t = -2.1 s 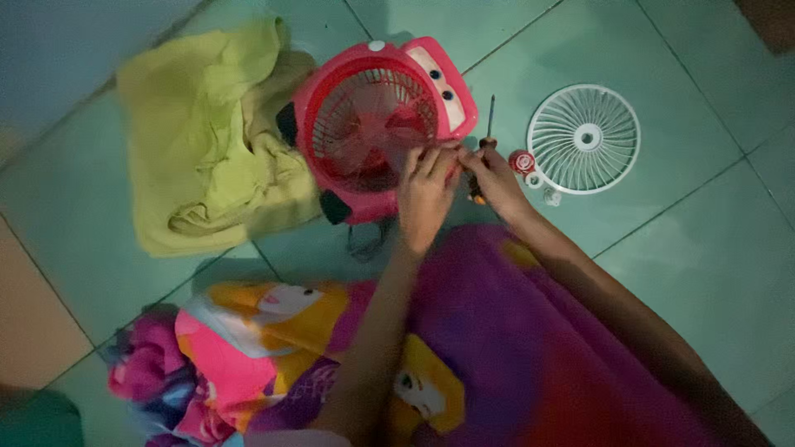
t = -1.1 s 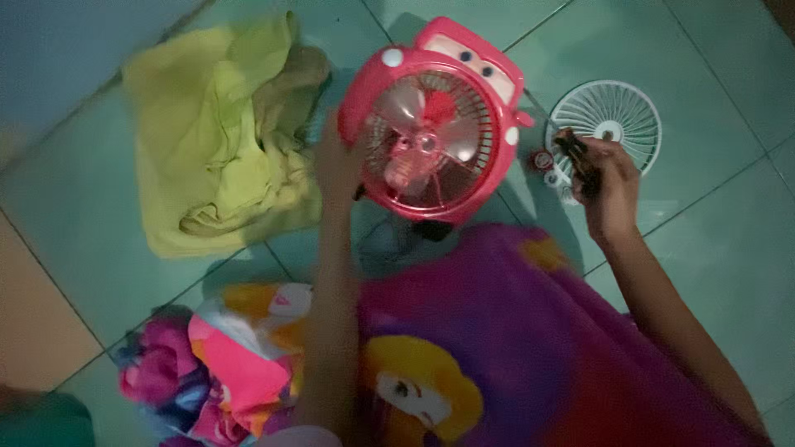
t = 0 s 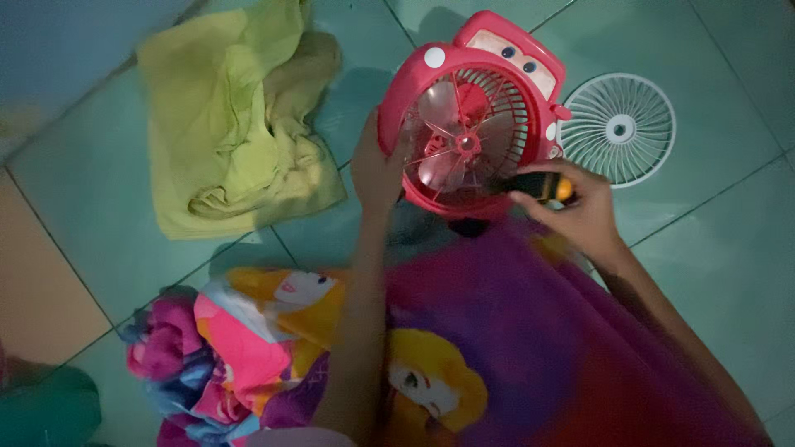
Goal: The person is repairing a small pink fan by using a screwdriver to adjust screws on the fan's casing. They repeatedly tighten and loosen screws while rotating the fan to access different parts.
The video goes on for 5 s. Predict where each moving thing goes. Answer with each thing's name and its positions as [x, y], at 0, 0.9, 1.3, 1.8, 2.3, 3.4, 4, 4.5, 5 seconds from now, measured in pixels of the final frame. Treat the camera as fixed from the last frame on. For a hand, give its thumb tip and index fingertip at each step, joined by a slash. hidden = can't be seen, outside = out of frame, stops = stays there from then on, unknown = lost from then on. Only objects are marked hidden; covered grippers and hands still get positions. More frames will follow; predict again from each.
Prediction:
pink car-shaped fan: [472, 128] [437, 123] [441, 120] [445, 120] [444, 118] [441, 116] stops
black and orange screwdriver: [522, 185] [514, 178] [464, 123] [445, 127] [434, 132] [427, 137] hidden hidden [404, 118]
left hand: [408, 131]/[376, 108] [374, 152]/[355, 143] [396, 162]/[373, 145] [397, 162]/[373, 146] [397, 165]/[361, 156] [394, 166]/[361, 159] [390, 160]/[360, 149] [401, 162]/[360, 141] [427, 141]/[412, 127]
right hand: [517, 198]/[525, 171] [527, 183]/[541, 169] [455, 128]/[477, 104] [429, 139]/[445, 109] [428, 151]/[428, 120] [446, 152]/[398, 134] [420, 139]/[437, 118] [437, 145]/[390, 122] [385, 131]/[394, 105]

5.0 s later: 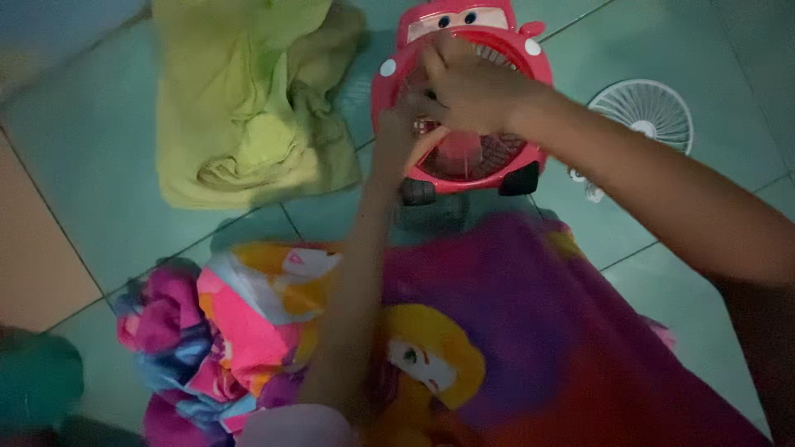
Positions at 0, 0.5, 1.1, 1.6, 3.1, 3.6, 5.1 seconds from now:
pink car-shaped fan: [462, 102] [457, 102] [462, 97] [459, 93] [466, 92] [467, 89] [462, 83]
black and orange screwdriver: [432, 99] [437, 105] [443, 113] hidden hidden hidden hidden
left hand: [450, 126]/[436, 111] [460, 119]/[437, 91] [453, 124]/[429, 96] [455, 121]/[424, 87] [464, 130]/[437, 98] [453, 129]/[438, 117] [453, 119]/[429, 118]
right hand: [413, 110]/[423, 85] [442, 129]/[438, 122] [435, 132]/[409, 113] [444, 116]/[432, 113] [452, 111]/[440, 106] [444, 117]/[424, 116] [462, 116]/[457, 112]

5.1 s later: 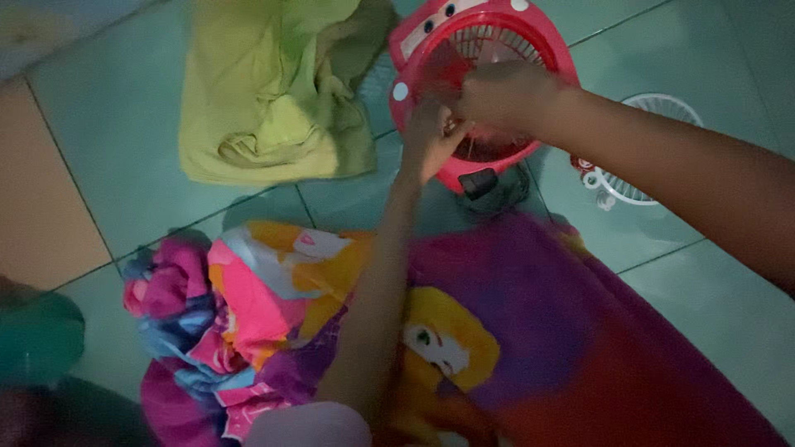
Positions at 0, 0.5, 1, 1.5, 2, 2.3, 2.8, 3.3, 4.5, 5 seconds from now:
pink car-shaped fan: [484, 87] [487, 89] [482, 84] [490, 99] [491, 98] [494, 95] [500, 94] [498, 88] [488, 104] [497, 106]
black and orange screwdriver: hidden hidden hidden [461, 109] [455, 104] hidden hidden hidden [481, 124] [512, 111]
left hand: [472, 122]/[449, 119] [477, 121]/[466, 113] [476, 120]/[454, 114] [477, 123]/[457, 89] [481, 128]/[459, 81] [471, 134]/[466, 97] [463, 125]/[470, 90] [496, 112]/[474, 84] [438, 147]/[401, 116] [440, 147]/[406, 115]
right hand: [485, 116]/[480, 113] [461, 113]/[486, 71] [495, 113]/[471, 97] [466, 137]/[452, 85] [466, 120]/[479, 113] [477, 120]/[462, 114] [480, 115]/[455, 118] [493, 100]/[488, 86] [474, 139]/[482, 110] [509, 114]/[529, 84]

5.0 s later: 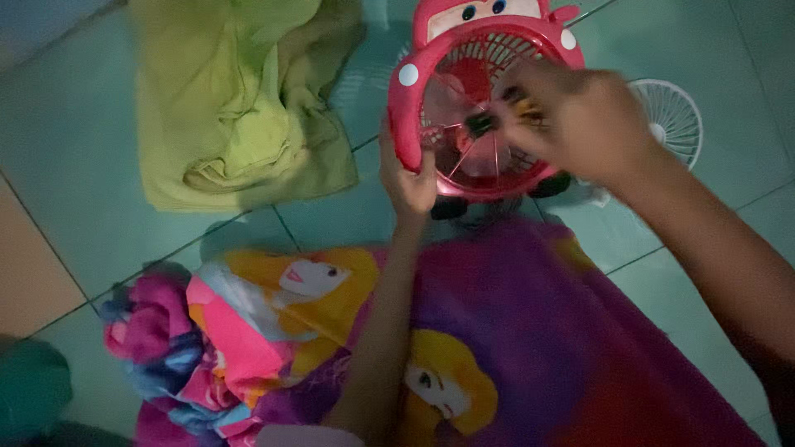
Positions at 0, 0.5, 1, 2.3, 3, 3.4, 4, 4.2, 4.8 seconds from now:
pink car-shaped fan: [486, 99] [493, 109] [496, 110] [489, 103] [490, 101] [506, 114] [509, 114] [504, 110] [502, 103]
black and orange screwdriver: [503, 115] [657, 110] [622, 146] [621, 141] [555, 169] [659, 139] [609, 116] [664, 133] [679, 158]
left hand: [425, 148]/[385, 115] [425, 145]/[387, 112] [423, 147]/[388, 113] [424, 141]/[389, 101] [420, 147]/[386, 104] [432, 147]/[402, 109] [434, 150]/[405, 107] [430, 151]/[395, 105] [460, 123]/[421, 71]
right hand: [500, 120]/[522, 84] [721, 118]/[712, 121] [668, 136]/[657, 145] [644, 134]/[650, 144] [563, 159]/[577, 155] [720, 146]/[705, 152] [619, 115]/[639, 112] [732, 126]/[710, 135] [743, 158]/[697, 162]

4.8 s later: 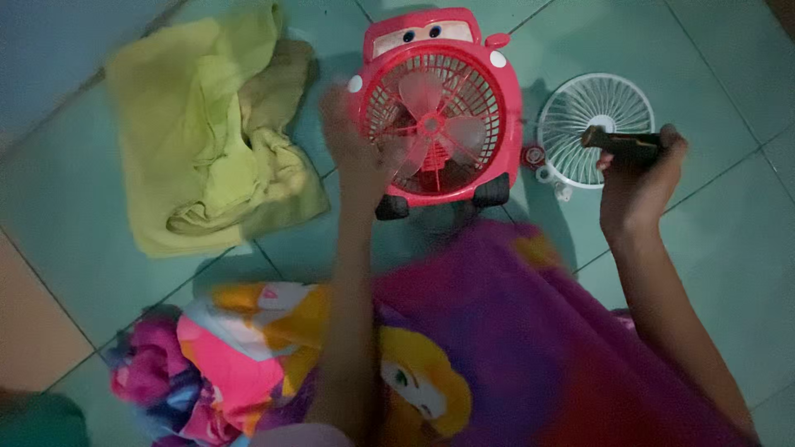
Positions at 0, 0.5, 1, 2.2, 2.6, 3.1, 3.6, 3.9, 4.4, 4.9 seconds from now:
pink car-shaped fan: [435, 114] [434, 107] [434, 113] [436, 106] [433, 37] [420, 76] [409, 135] [423, 128] [413, 126] [412, 118]
black and orange screwdriver: [615, 142] [611, 144] [596, 148] [539, 133] [523, 77] [523, 77] [503, 125] [513, 114] [550, 152] [540, 186]
left hand: [401, 137]/[356, 97] [445, 100]/[433, 87] [438, 100]/[418, 78] [376, 79]/[350, 70] [377, 29]/outside [356, 129]/[343, 94] [342, 176]/[336, 164] [353, 179]/[357, 159] [444, 188]/[411, 133] [449, 164]/[418, 117]
right hand: [673, 133]/[632, 142] [676, 135]/[651, 143] [646, 142]/[612, 157] [499, 122]/[510, 132] [488, 99]/[499, 79] [486, 114]/[497, 84] [491, 162]/[492, 127] [501, 141]/[500, 121] [562, 159]/[558, 149] [539, 177]/[558, 172]

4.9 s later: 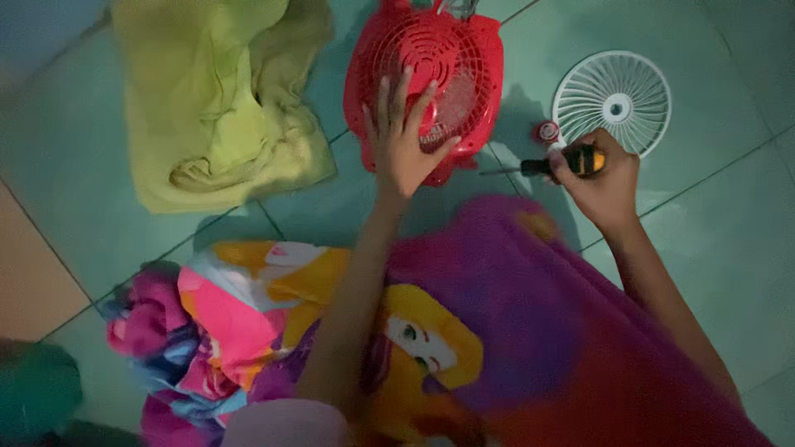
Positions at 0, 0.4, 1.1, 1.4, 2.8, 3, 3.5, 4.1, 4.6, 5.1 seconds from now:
black and orange screwdriver: [553, 165] [526, 149] [489, 149] [489, 151] [505, 157] [509, 157] [491, 154] [483, 150] [503, 133] [505, 148]
left hand: [460, 138]/[433, 85] [465, 136]/[436, 84] [442, 125]/[413, 82] [414, 144]/[357, 107] [477, 72]/[451, 20] [475, 75]/[454, 32] [476, 75]/[453, 33] [471, 79]/[441, 30] [425, 178]/[416, 133] [445, 191]/[448, 149]
right hand: [552, 156]/[571, 152] [522, 147]/[543, 136] [476, 128]/[520, 136] [475, 143]/[516, 141] [511, 174]/[499, 151] [498, 158]/[530, 137] [488, 170]/[486, 133] [480, 156]/[490, 114] [502, 136]/[500, 126] [506, 134]/[528, 122]

